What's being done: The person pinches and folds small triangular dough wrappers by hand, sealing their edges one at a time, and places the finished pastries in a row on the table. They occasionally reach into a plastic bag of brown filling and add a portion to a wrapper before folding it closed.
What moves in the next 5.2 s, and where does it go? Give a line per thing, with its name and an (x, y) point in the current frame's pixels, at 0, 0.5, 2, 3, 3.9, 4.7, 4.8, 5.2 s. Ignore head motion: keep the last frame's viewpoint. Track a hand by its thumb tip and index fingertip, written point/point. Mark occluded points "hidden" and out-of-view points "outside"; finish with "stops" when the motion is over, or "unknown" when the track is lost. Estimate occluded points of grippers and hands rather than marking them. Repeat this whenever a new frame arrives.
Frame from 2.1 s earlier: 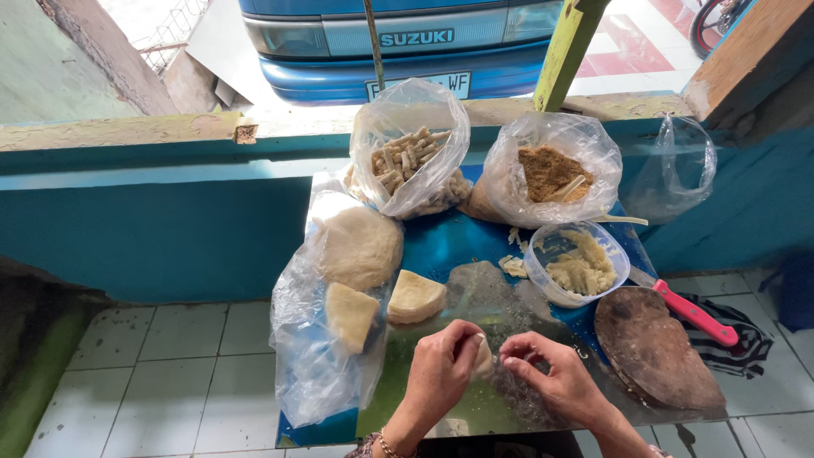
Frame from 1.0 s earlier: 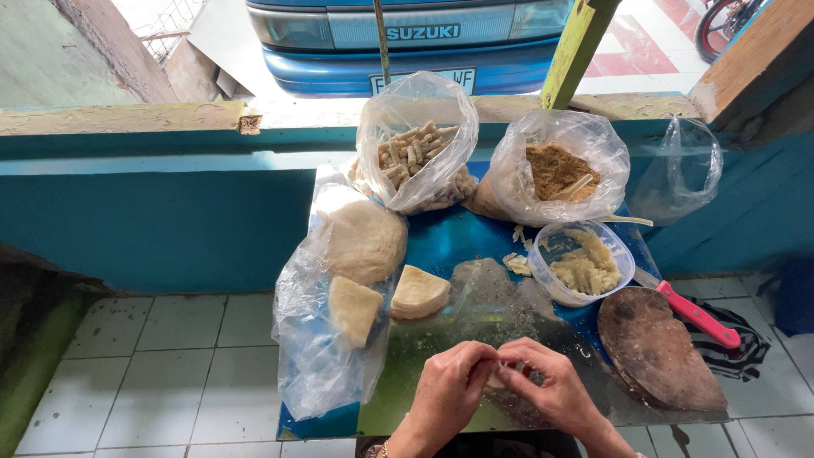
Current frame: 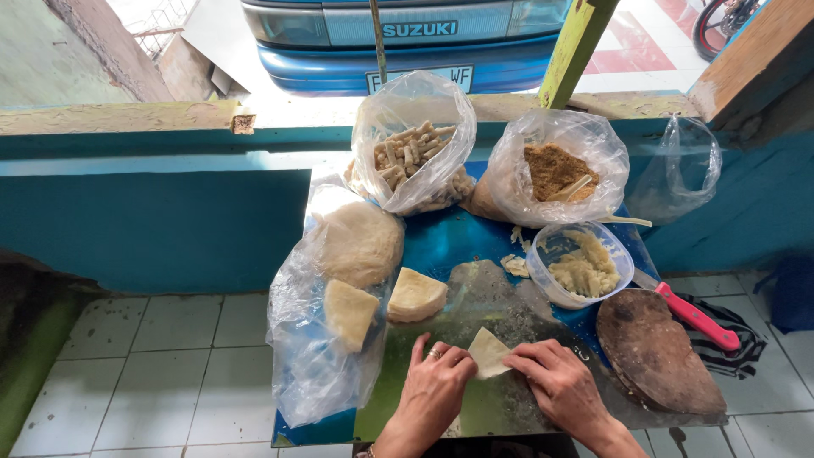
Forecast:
small scrap of dough wrapper: (515, 266) (515, 266) (508, 265) (499, 350) hidden hidden hidden hidden
left hand: (461, 371)/(470, 371) (476, 403)/(474, 387) (476, 396)/(471, 394) (492, 352)/(490, 347) (477, 386)/(478, 372) (477, 378)/(478, 373) stops
right hand: (525, 376)/(508, 358) (549, 284)/(546, 266) (518, 270)/(519, 265) (509, 360)/(506, 356) (534, 381)/(521, 361) (576, 298)/(580, 289) (582, 300)/(582, 286) (518, 357)/(491, 325)

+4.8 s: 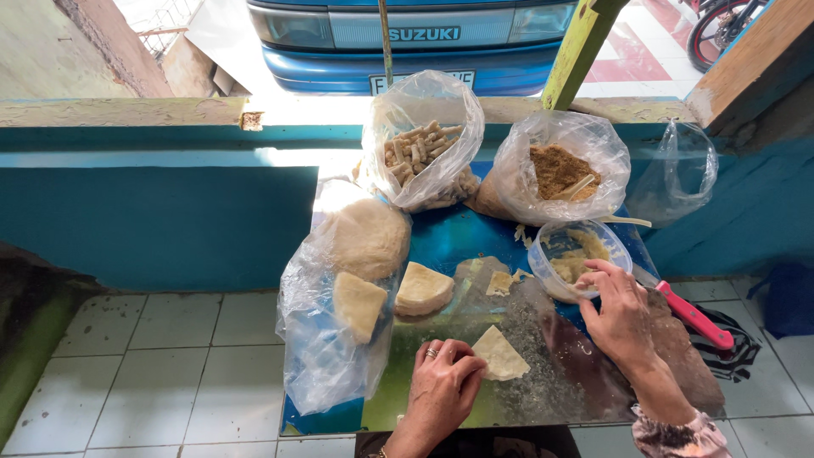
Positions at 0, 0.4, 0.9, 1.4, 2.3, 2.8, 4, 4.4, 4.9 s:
white plastic spoon: (580, 187) (580, 187) hidden hidden (511, 347) (513, 350) (563, 182) stops
left hand: (479, 374)/(480, 368) (480, 374)/(478, 371) (480, 373)/(479, 372) (480, 372)/(476, 371) (483, 375)/(492, 352) (489, 381)/(500, 354) (472, 368)/(466, 364) (480, 368)/(476, 359) (476, 360)/(476, 348)
right hand: (583, 298)/(583, 284) (520, 354)/(494, 322) (565, 195)/(560, 179) (555, 184)/(554, 191) (521, 352)/(521, 342) (526, 353)/(526, 342) (520, 376)/(527, 360) (509, 379)/(515, 362) (505, 382)/(512, 361)

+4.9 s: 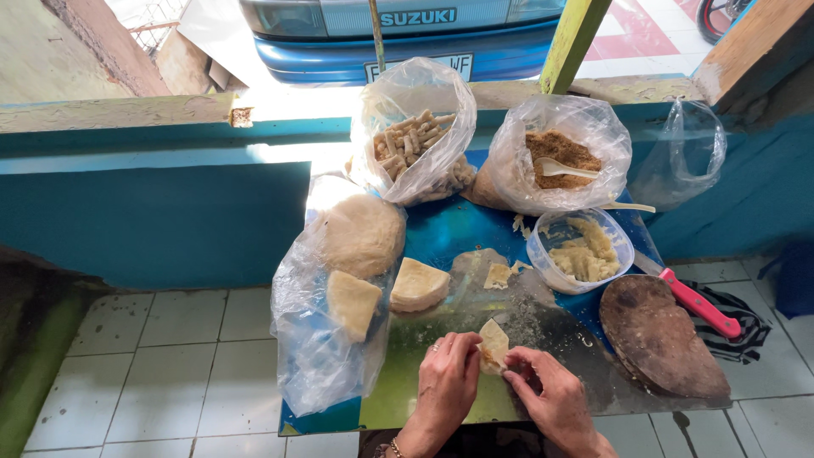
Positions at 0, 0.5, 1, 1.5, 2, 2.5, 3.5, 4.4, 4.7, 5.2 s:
triangular dough wrapper: (492, 349) (494, 348) (493, 334) (492, 334) (493, 329) (493, 327) (511, 275) hidden hidden hidden
small stack of triangular dough wrappers: (418, 281) (418, 281) (418, 281) (418, 281) (418, 281) (418, 281) (418, 281) (418, 281) (423, 265) (450, 300)
left hand: (476, 353)/(476, 341) (485, 382)/(492, 351) (486, 347)/(483, 346) (486, 358)/(486, 346) (484, 333)/(480, 327) (488, 340)/(483, 336) (467, 308)/(474, 314) (458, 331)/(452, 326) (424, 318)/(413, 289) (449, 315)/(458, 295)
right hand: (507, 374)/(513, 352) (502, 385)/(501, 352) (496, 353)/(501, 346) (496, 349)/(496, 341) (497, 345)/(501, 338) (502, 343)/(500, 329) (532, 282)/(535, 277) (421, 293)/(418, 280) (433, 250)/(431, 248) (466, 327)/(468, 309)

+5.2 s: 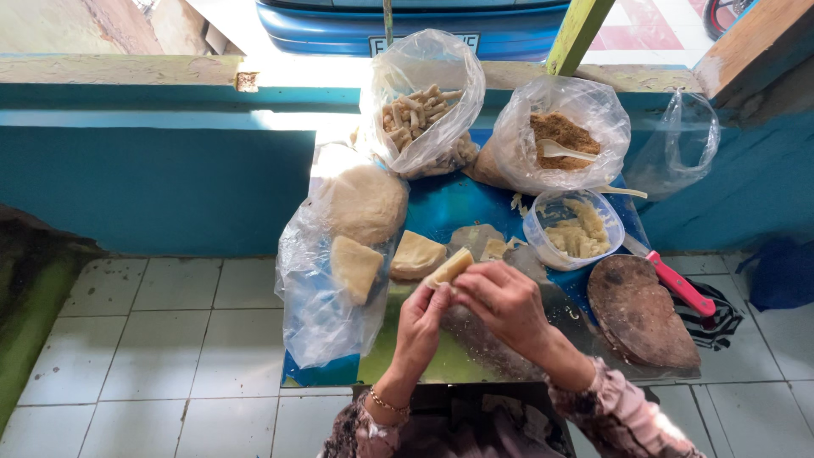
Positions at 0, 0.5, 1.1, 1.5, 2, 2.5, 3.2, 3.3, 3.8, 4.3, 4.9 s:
small stack of triangular dough wrappers: (449, 268) (460, 282) (465, 287) (459, 304) (436, 298) (462, 295) (464, 315) (459, 316) (426, 303) (460, 302) (456, 311)
triangular dough wrapper: hidden hidden (471, 300) (488, 287) (476, 273) stops
triangular dough wrapper: hidden hidden hidden hidden hidden hidden (491, 308) (497, 301) (480, 285) stops
left hand: (445, 287)/(454, 269) (457, 303)/(465, 288) (469, 311)/(469, 291) (453, 303)/(460, 292) (431, 304)/(437, 291) (463, 317)/(466, 298) (462, 324)/(466, 306) (456, 325)/(461, 311) (421, 315)/(425, 300) (461, 322)/(467, 310) (458, 322)/(462, 311)
right hand: (461, 297)/(463, 280) (474, 311)/(472, 292) (485, 304)/(478, 296) (507, 281)/(500, 276) (499, 308)/(478, 283) (473, 320)/(472, 306) (499, 298)/(492, 295) (514, 289)/(505, 287) (495, 316)/(481, 297) (473, 329)/(474, 315) (469, 341)/(473, 315)

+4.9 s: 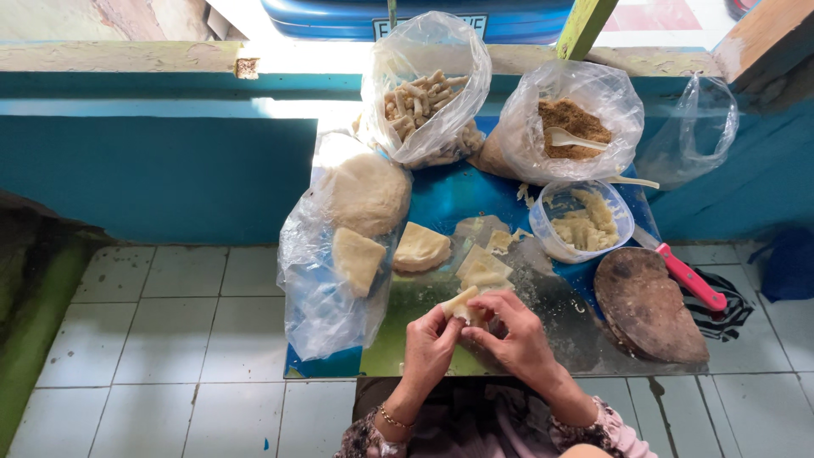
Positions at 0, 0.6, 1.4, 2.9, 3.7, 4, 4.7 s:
small stack of triangular dough wrappers: (459, 303) (464, 311) (455, 303) (479, 310) (479, 316) (477, 324) (438, 310)
triangular dough wrapper: (468, 317) (488, 309) (491, 297) stops
left hand: (461, 313)/(466, 302) (455, 321)/(461, 306) (449, 311)/(457, 297) (470, 331)/(480, 312) (478, 337)/(479, 310) (470, 333)/(477, 312) (431, 319)/(437, 306)
right hand: (473, 332)/(477, 306) (493, 305)/(491, 296) (491, 320)/(494, 302) (491, 340)/(492, 320) (493, 333)/(489, 323) (504, 324)/(497, 320) (506, 369)/(500, 349)

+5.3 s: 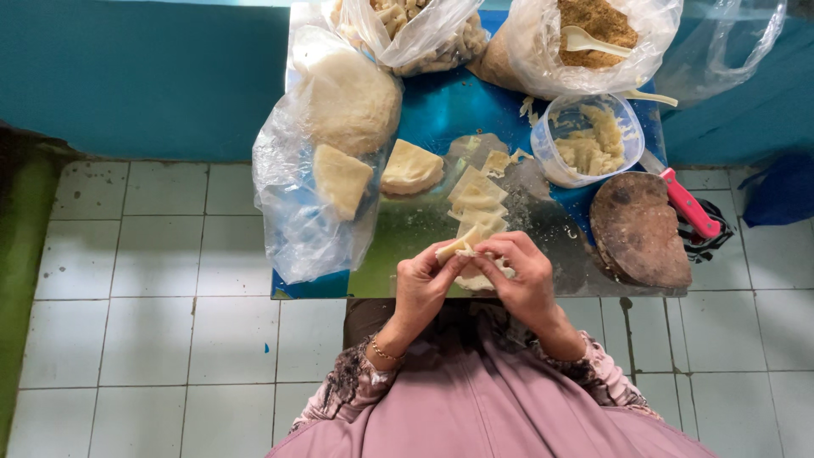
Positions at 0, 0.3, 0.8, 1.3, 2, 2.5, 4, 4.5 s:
small stack of triangular dough wrappers: (458, 246) (432, 248) (415, 224) (421, 163) (409, 164) stops
triangular dough wrapper: (467, 253) (520, 245) (481, 280) (487, 285) stops
left hand: (463, 257)/(463, 241) (429, 249)/(433, 238) (408, 225)/(413, 211) (410, 166)/(402, 140) (469, 282)/(472, 263) (469, 291)/(472, 279) (474, 247)/(474, 229) (465, 235)/(469, 224)
right hand: (477, 262)/(484, 246) (535, 247)/(540, 237) (488, 301)/(488, 284) (576, 195)/(578, 182) (557, 170)/(571, 148) (513, 278)/(481, 261) (523, 187)/(494, 178) (514, 195)/(487, 182)

